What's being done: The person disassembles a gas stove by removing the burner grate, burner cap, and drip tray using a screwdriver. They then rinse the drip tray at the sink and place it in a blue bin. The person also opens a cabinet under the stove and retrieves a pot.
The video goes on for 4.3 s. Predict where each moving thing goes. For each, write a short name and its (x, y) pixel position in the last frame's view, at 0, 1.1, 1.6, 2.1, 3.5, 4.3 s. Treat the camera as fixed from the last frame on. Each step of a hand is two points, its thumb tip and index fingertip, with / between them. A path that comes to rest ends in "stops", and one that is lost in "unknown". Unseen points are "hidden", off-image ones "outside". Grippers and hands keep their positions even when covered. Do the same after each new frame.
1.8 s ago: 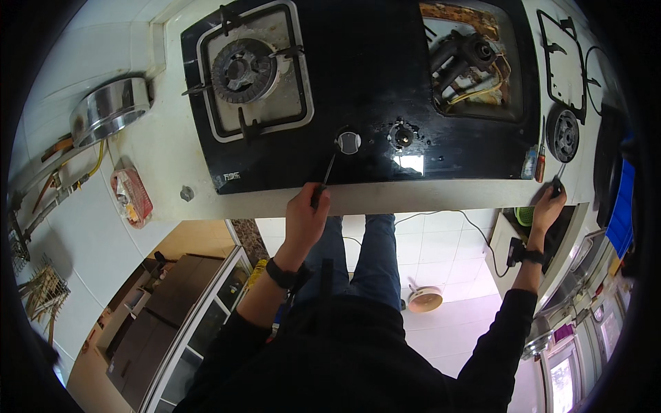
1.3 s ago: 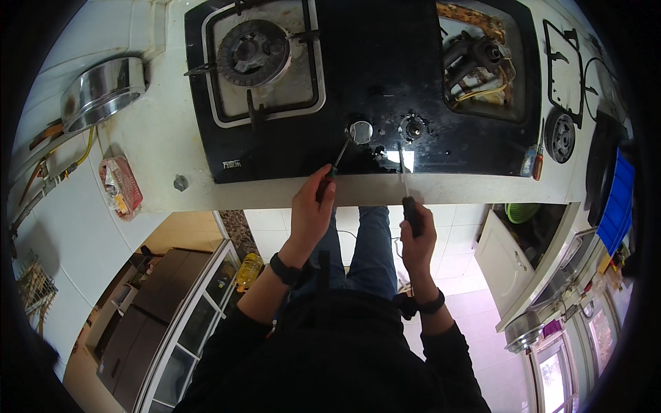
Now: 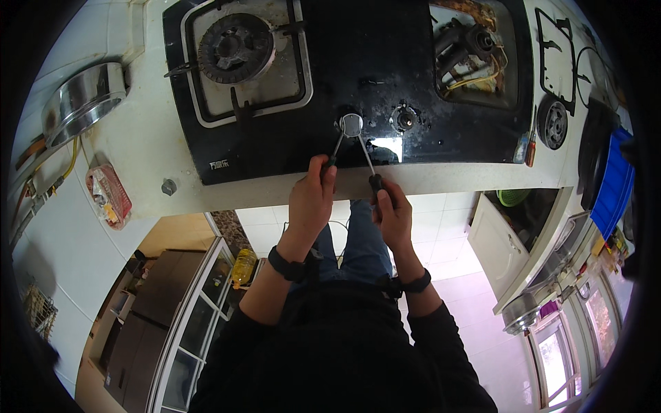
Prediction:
small dark green-handled screwdriver: (334, 155) (336, 152) (336, 150) (341, 145) (311, 152) (346, 109)
large black-handled screwdriver: (373, 173) (374, 175) (375, 170) (374, 166) (398, 188) (541, 190)
left hand: (333, 168)/(328, 162) (338, 166)/(327, 161) (340, 163)/(327, 159) (347, 162)/(335, 157) (319, 163)/(309, 150) (358, 132)/(339, 110)
right hand: (379, 191)/(374, 181) (377, 192)/(379, 183) (376, 186)/(379, 180) (379, 183)/(375, 176) (395, 214)/(396, 203) (530, 196)/(528, 196)

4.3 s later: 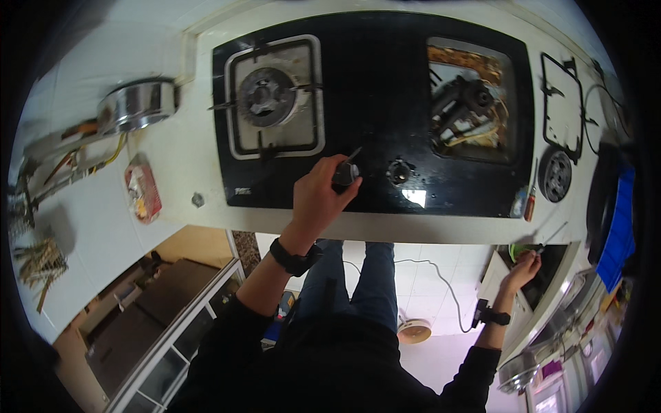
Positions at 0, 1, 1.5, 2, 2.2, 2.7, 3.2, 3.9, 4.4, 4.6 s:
small dark green-handled screwdriver: (347, 161) (210, 215) (202, 196) (219, 226) (265, 226) (442, 224) (562, 208) (563, 214) stops
large black-handled screwdriver: (543, 245) (251, 211) (238, 197) (250, 217) (266, 223) (443, 224) (564, 208) (569, 217) stops
stove control knob: (349, 172) (216, 220) (205, 204) (194, 206) stops
left hand: (359, 182)/(344, 161) (224, 221)/(214, 216) (213, 205)/(203, 200) (227, 226)/(232, 222) (268, 223)/(278, 221) (441, 235)/(446, 221) (459, 261)/(462, 245) (407, 244)/(409, 229) (229, 127)/(220, 113) (236, 114)/(229, 110)
right hand: (533, 252)/(532, 252) (257, 231)/(265, 221) (244, 215)/(250, 204) (251, 238)/(261, 227) (274, 245)/(277, 229) (421, 248)/(438, 232) (555, 211)/(560, 215) (544, 225)/(548, 222) (332, 103)/(332, 83) (326, 88)/(329, 81)

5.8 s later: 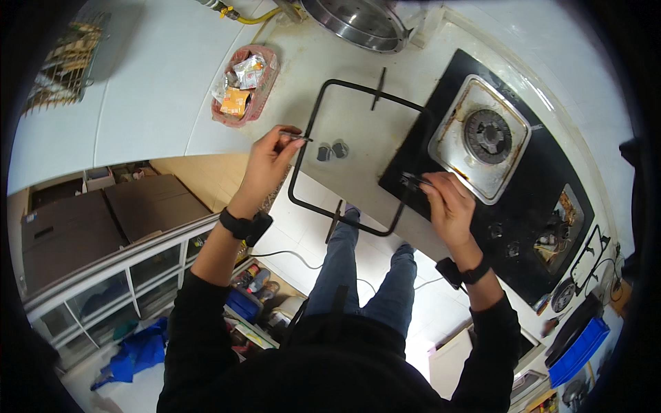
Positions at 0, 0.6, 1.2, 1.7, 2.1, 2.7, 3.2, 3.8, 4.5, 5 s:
square black burner grate: (358, 157) (339, 126) (339, 114) stops
small round burner cap: (491, 133) (491, 133) (491, 133) (491, 133) (490, 137) (438, 157) (358, 108) (360, 103) stops
dark ridged burner ring: (487, 135) (487, 135) (487, 135) (487, 135) (487, 135) (487, 135) (487, 135) (487, 135) (491, 141) (377, 115)
left hand: (300, 143)/(299, 132) (293, 116)/(291, 110) (347, 187)/(353, 170) (418, 215)/(422, 199) (412, 208)/(416, 193) (397, 215)/(402, 200) (358, 217)/(364, 204) (463, 139)/(452, 136) (474, 143)/(455, 142) (355, 126)/(336, 138)
right hand: (425, 185)/(427, 177) (377, 151)/(381, 144) (488, 203)/(503, 193) (491, 158)/(503, 149) (482, 149)/(495, 140) (436, 168)/(449, 153) (364, 113)/(365, 108) (496, 156)/(506, 158) (502, 154)/(511, 161) (398, 123)/(415, 122)

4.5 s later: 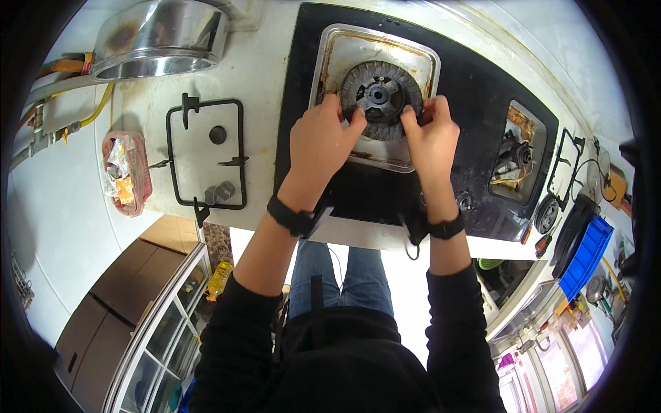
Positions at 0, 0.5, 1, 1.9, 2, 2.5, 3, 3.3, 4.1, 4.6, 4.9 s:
dark ridged burner ring: (381, 100) (224, 155) (202, 161) (200, 153) stops
left hand: (360, 111)/(337, 120) (214, 173)/(208, 190) (192, 170)/(191, 181) (336, 105)/(326, 112) (343, 98)/(331, 106) (342, 96)/(331, 104) (344, 94)/(333, 103) (345, 95)/(334, 103) (342, 97)/(329, 104) (344, 88)/(333, 97) (341, 89)/(331, 99)
right hand: (405, 107)/(421, 109) (251, 147)/(270, 133) (217, 156)/(232, 145) (415, 103)/(419, 103) (410, 102)/(414, 106) (408, 102)/(411, 106) (407, 98)/(412, 110) (407, 97)/(412, 108) (389, 141)/(427, 92) (363, 128)/(396, 68) (363, 129)/(394, 69)

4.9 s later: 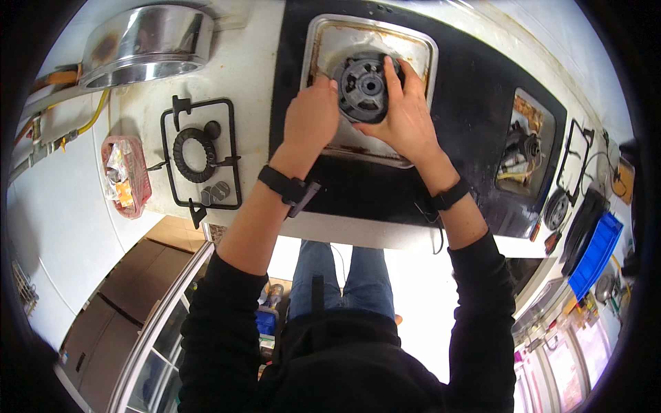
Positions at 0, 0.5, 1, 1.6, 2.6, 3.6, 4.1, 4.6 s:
large black-handled screwdriver: (553, 242) (553, 242) (553, 242) (553, 242) (553, 242) (560, 263) (487, 155) (448, 105)
left hand: (334, 82)/(325, 93) (330, 136)/(319, 133) (328, 123)/(318, 118) (341, 78)/(331, 89) (317, 89)/(304, 96) (420, 210)/(414, 207) (361, 155)/(354, 150) (342, 141)/(336, 137)
right hand: (359, 123)/(387, 58) (394, 201)/(404, 178) (404, 163)/(412, 149) (400, 72)/(412, 88) (434, 135)/(441, 128) (554, 250)/(553, 245) (478, 130)/(470, 131) (443, 76)/(433, 99)

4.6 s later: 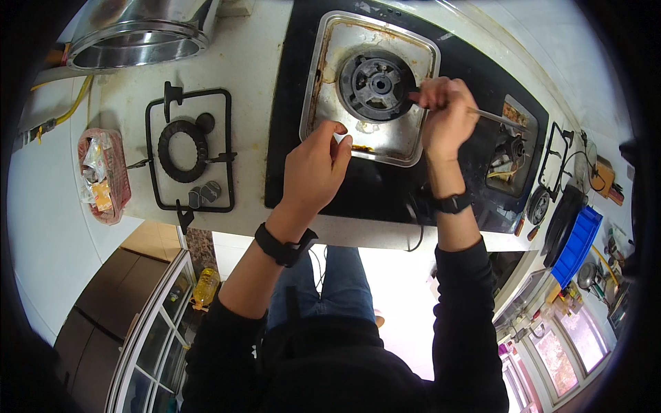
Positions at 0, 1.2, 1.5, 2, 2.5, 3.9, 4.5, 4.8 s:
large black-handled screwdriver: (463, 107) (450, 124) (478, 62) (461, 90) (463, 112) (478, 109) stops
left hand: (349, 138)/(340, 135) (344, 89)/(332, 98) (344, 90)/(332, 101) (343, 88)/(333, 100) (341, 88)/(330, 99) (343, 85)/(333, 95) stops
right hand: (454, 80)/(442, 101) (438, 98)/(427, 119) (460, 36)/(447, 55) (462, 69)/(448, 95) (454, 99)/(446, 102) (408, 89)/(409, 92) stops

